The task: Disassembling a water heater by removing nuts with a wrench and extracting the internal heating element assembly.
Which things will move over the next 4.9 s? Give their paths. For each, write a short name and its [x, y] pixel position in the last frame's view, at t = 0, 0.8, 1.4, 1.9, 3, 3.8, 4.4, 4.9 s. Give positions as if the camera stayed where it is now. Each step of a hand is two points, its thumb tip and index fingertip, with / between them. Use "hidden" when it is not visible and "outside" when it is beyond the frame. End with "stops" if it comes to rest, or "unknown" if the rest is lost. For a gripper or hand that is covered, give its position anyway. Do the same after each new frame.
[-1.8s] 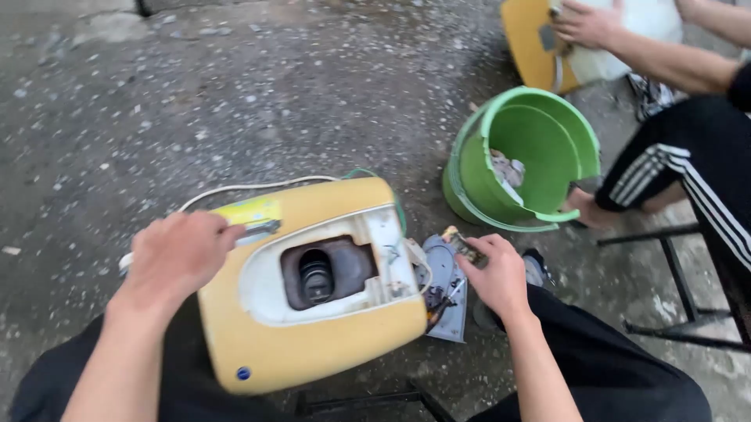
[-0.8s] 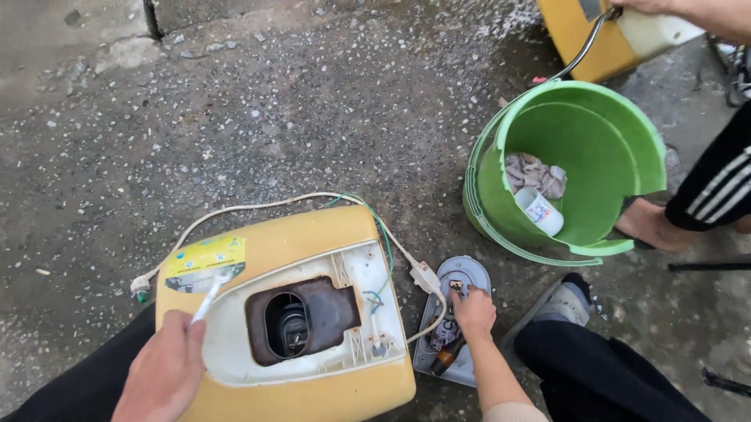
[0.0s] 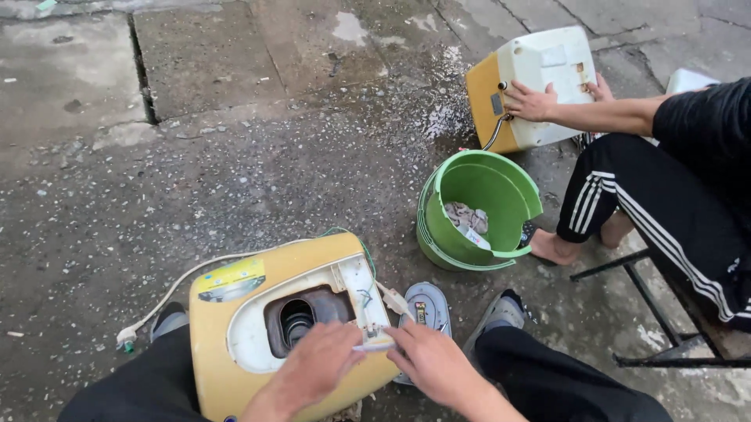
silver combination wrench: [371, 347] [470, 311] [317, 302] [218, 335] [187, 338] [206, 330] [212, 329] [213, 329]
heating element with oval metal flange: [298, 324] [298, 324] [297, 326] [296, 328] [278, 326] [290, 326] stops
left hand: [365, 358]/[357, 350] [278, 330]/[288, 332] [321, 290]/[329, 311] [228, 322]/[214, 333] [184, 326]/[185, 338] [212, 321]/[205, 332] [221, 320]/[211, 325] [220, 320]/[212, 327]
right hand: [389, 353]/[385, 330] [480, 327]/[497, 342] [322, 332]/[332, 343] [305, 324]/[303, 320] [283, 327]/[295, 330] [314, 318]/[330, 318] [319, 311]/[327, 318] [314, 316]/[312, 321]

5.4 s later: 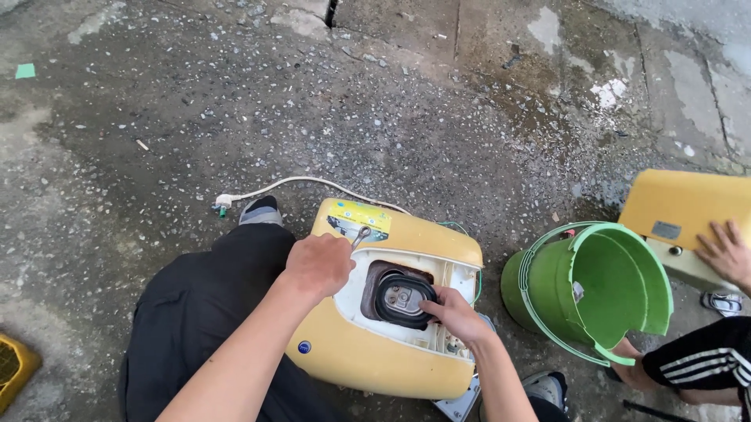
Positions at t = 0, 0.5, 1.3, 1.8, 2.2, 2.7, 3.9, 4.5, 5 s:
silver combination wrench: [341, 263] [347, 260] [358, 266] [362, 261] [350, 266] [344, 270] [351, 272] [351, 275] [360, 276]
heating element with oval metal flange: [404, 300] [407, 302] [398, 374] [405, 388] [419, 375] [481, 390] [511, 383] [524, 359] [515, 362]
black oval rubber gasket: [405, 300] [407, 299] [402, 392] outside [421, 413] [492, 415] [524, 394] [536, 364] [524, 369]
left hand: [354, 262]/[341, 262] [350, 257]/[341, 266] [364, 270]/[350, 275] [376, 256]/[362, 251] [349, 263]/[354, 256] [342, 262]/[342, 255] [359, 277]/[348, 266] [350, 273]/[347, 265] [467, 332]/[458, 314]
right hand: [418, 301]/[410, 301] [418, 283]/[407, 289] [428, 396]/[418, 394] outside [433, 416]/[428, 409] [503, 419]/[492, 405] [540, 394]/[534, 376] [545, 355]/[553, 334] [534, 363]/[545, 355]

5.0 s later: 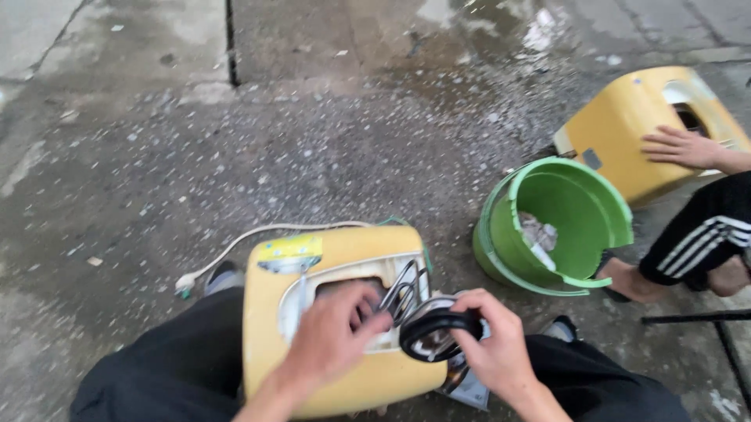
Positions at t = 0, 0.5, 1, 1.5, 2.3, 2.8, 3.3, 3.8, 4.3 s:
heating element with oval metal flange: [434, 328] [417, 328] [424, 325] [488, 324] [639, 354] [604, 342] [568, 343] [562, 368] [550, 355]
black oval rubber gasket: [440, 332] [423, 332] [435, 367] [444, 396] [418, 323] [401, 308] [407, 312] stops
left hand: [382, 318]/[373, 304] [392, 334]/[389, 311] unknown
right hand: [455, 322]/[456, 311] [433, 339]/[433, 310] [456, 323]/[438, 305] [530, 314]/[518, 277] [705, 354]/[725, 339] [663, 336]/[684, 323] [620, 336]/[635, 316] [591, 361]/[610, 328] [594, 364]/[605, 327]

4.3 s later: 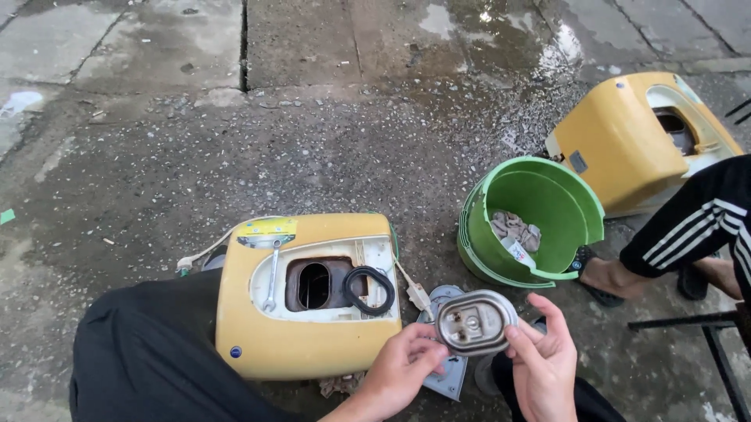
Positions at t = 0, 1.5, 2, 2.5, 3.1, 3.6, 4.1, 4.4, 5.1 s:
heating element with oval metal flange: [475, 322] [332, 367] [366, 328] [390, 332] [301, 301] [286, 290] [291, 284] [303, 291] [360, 355]
black oval rubber gasket: [368, 291] [368, 291] [368, 291] [368, 291] [370, 290] [375, 297] [396, 282] [433, 276] [396, 355]
left hand: [444, 350]/[441, 338] [336, 355]/[351, 350] [352, 336]/[379, 322] unknown
right hand: [511, 330]/[529, 298] [386, 362]/[378, 363] unknown

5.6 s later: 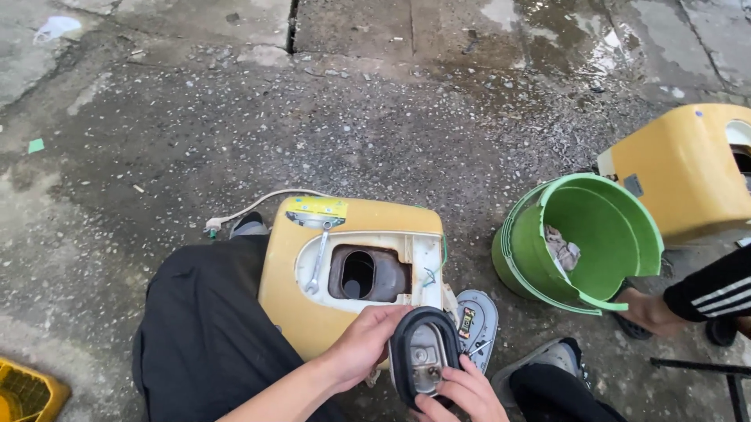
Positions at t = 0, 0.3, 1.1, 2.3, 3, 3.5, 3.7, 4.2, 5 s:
heating element with oval metal flange: [425, 359] [428, 351] [439, 370] [446, 391] [428, 418] [430, 413] [428, 414] [426, 413] [483, 376]
black oval rubber gasket: [425, 358] [428, 351] [440, 367] [446, 387] [430, 412] [431, 408] [427, 409] [426, 407] [481, 371]
left hand: [411, 307]/[432, 319] [396, 296]/[428, 319] [425, 338]/[440, 317] [429, 349]/[445, 352] [439, 371]/[439, 384] [445, 359]/[443, 375] [442, 355]/[438, 375] [444, 359]/[436, 372] [446, 376]/[448, 376]
right hand: [413, 405]/[416, 398] [425, 396]/[416, 391] [465, 385]/[454, 366] [480, 397]/[455, 362] [469, 382]/[471, 406] [478, 385]/[464, 394] [479, 383]/[462, 395] [467, 387]/[467, 405] [497, 403]/[515, 372]

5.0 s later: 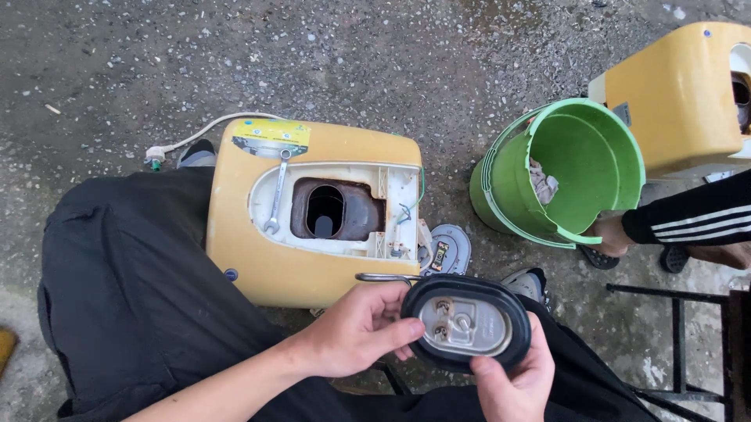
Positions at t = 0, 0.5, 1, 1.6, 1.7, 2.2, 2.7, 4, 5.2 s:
heating element with oval metal flange: [464, 325] [452, 334] [444, 339] [428, 367] [428, 368] [428, 385] [455, 347] hidden hidden
black oval rubber gasket: [465, 325] [452, 334] [445, 340] [428, 367] [428, 368] [429, 384] [454, 344] hidden hidden
left hand: [424, 329]/[425, 327] [417, 318]/[419, 329] [414, 292]/[417, 319] [415, 297]/[421, 331] [417, 298]/[417, 335] [432, 318]/[409, 354] [440, 313]/[434, 328] unknown
right hand: [476, 351]/[496, 317] [525, 325]/[479, 315] [500, 323]/[463, 325] [455, 337]/[423, 339] [455, 340]/[422, 341] [444, 340]/[420, 339] [493, 337]/[456, 326] unknown

